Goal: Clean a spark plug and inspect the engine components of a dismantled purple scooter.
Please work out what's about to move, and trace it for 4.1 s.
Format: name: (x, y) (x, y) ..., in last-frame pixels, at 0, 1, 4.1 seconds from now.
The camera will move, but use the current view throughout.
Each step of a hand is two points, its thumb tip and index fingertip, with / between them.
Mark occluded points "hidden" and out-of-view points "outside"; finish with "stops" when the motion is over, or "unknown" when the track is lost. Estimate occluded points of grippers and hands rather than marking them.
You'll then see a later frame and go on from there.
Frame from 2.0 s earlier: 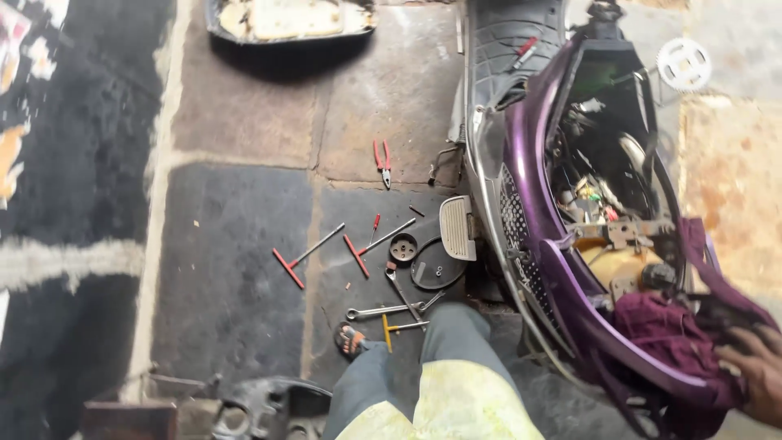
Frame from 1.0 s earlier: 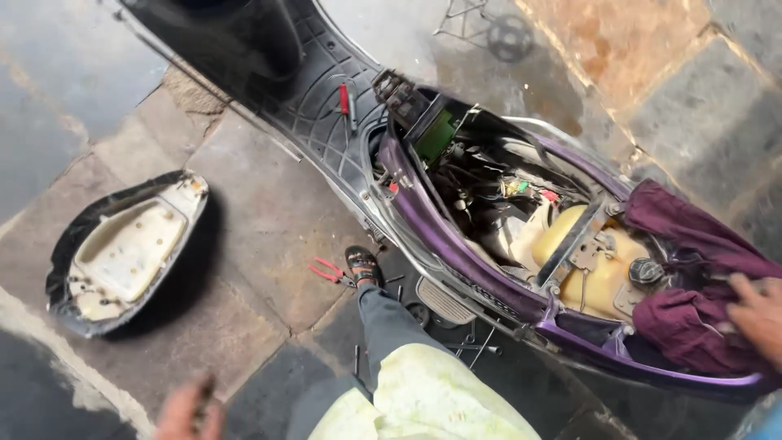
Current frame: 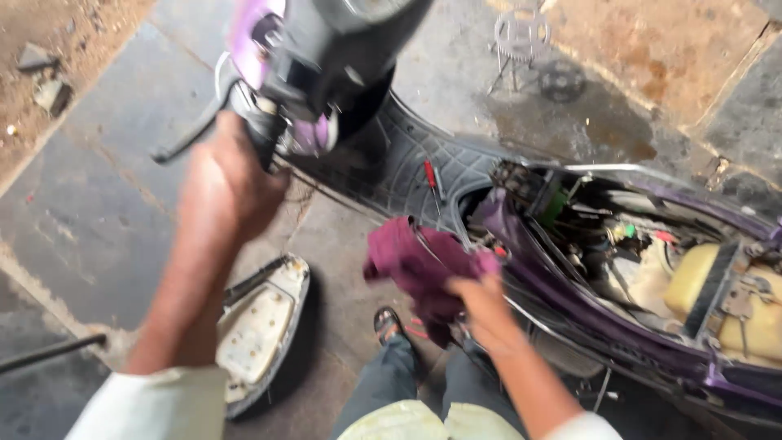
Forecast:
maroon cloth rag: (422, 266) (397, 169) (397, 169)
left hand: (280, 165)/(240, 137) (239, 191)/(208, 157) unknown
right hand: (451, 283)/(461, 255) (408, 36)/(408, 34) (620, 296)/(627, 294)

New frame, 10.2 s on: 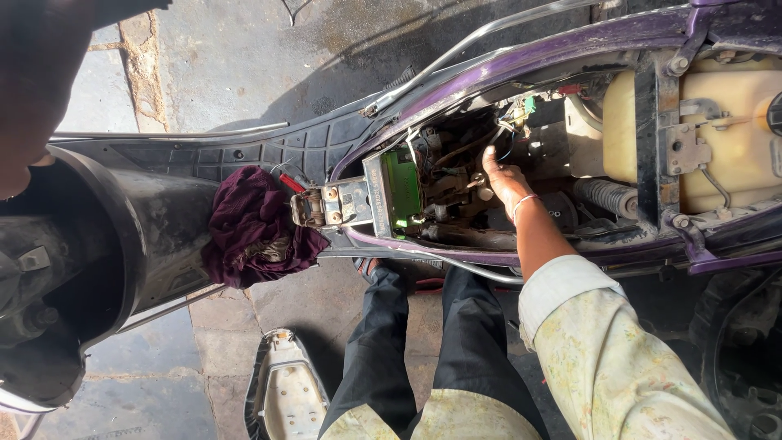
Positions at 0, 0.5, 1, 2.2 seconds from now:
right hand: (487, 145)/(489, 171) (542, 143)/(535, 158) (501, 176)/(501, 179) (485, 170)/(484, 180)

